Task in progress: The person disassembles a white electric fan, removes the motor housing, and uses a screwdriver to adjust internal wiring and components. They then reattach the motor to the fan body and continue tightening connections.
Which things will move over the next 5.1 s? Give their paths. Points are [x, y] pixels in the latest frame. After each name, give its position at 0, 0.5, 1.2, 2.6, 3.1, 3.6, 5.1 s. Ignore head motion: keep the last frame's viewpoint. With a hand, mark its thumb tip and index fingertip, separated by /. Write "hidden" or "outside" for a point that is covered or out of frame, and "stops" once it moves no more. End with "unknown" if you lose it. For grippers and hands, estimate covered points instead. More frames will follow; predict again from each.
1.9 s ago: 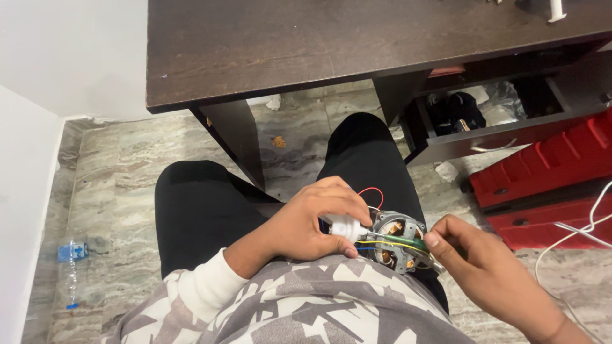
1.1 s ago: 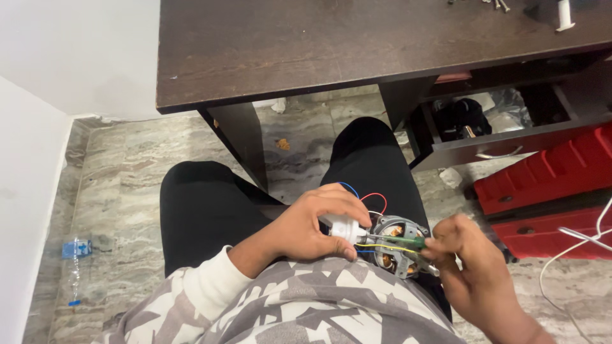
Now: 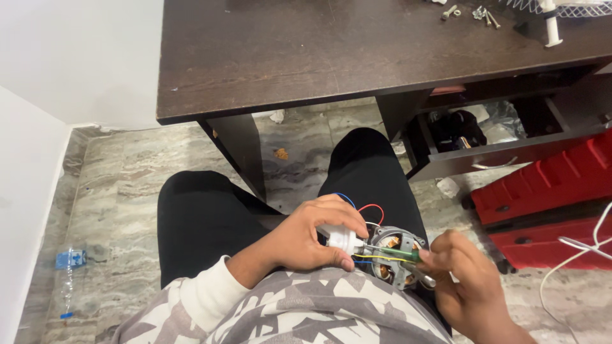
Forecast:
green-handled screwdriver: [404, 254] [403, 255] [402, 258] [404, 270] [420, 268] [414, 273] [421, 275]
fan motor with white bracket and wires: [382, 252] [381, 252] [381, 254] [387, 261] [383, 264] [390, 266] [401, 269]
left hand: [352, 273]/[363, 237] [352, 271]/[360, 237] [351, 274]/[358, 241] [365, 278]/[358, 257] [361, 274]/[355, 254] [362, 277]/[370, 255] [373, 294]/[376, 256]
right hand: [424, 261]/[425, 255] [420, 254]/[424, 262] [421, 261]/[422, 248] [415, 271]/[425, 267] [416, 268]/[428, 261] [431, 259]/[432, 266] [434, 264]/[441, 273]

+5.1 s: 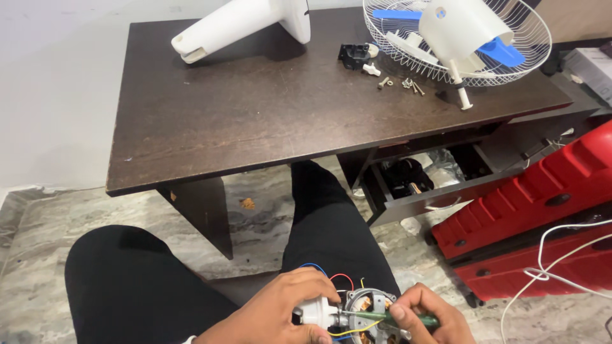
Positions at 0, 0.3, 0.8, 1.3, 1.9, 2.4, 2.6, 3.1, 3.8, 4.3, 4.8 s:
left hand: outside/[334, 305] outside/[338, 304] outside/[335, 302] outside/[333, 303] [326, 337]/[337, 297] [325, 337]/[336, 298] [324, 335]/[335, 296] [322, 333]/[333, 295] [323, 336]/[322, 296] [325, 335]/[324, 298] [325, 321]/[331, 290]
right hand: [395, 304]/[403, 312] [400, 312]/[400, 305] [406, 298]/[405, 314] [400, 323]/[398, 314] [397, 312]/[396, 309] [392, 315]/[393, 302] [391, 317]/[396, 311] [392, 323]/[388, 307] [390, 318]/[389, 313] [398, 311]/[400, 314] [400, 306]/[394, 305]

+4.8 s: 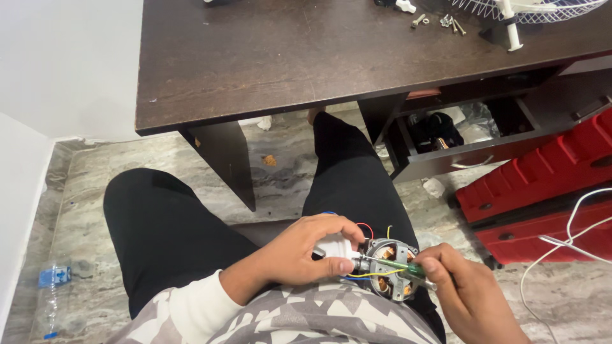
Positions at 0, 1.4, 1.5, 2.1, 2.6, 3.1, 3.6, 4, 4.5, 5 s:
green-handled screwdriver: [404, 267] [415, 240] [412, 238] [396, 245] [398, 248] [390, 240] [398, 236] [384, 250] [377, 233] [371, 221]
left hand: [351, 272]/[358, 244] [350, 276]/[348, 220] [349, 275]/[347, 221] [350, 274]/[350, 224] [348, 271]/[349, 228] [342, 271]/[349, 242] [342, 274]/[347, 225] [339, 276]/[344, 215] [338, 271]/[342, 217] [341, 271]/[347, 221]
right hand: [428, 264]/[421, 263] [375, 258]/[360, 240] [373, 259]/[361, 241] [369, 262]/[359, 247] [369, 263]/[367, 250] [364, 261]/[360, 249] [361, 262]/[361, 252] [384, 258]/[358, 252] [370, 255]/[354, 251] [365, 238]/[367, 241]

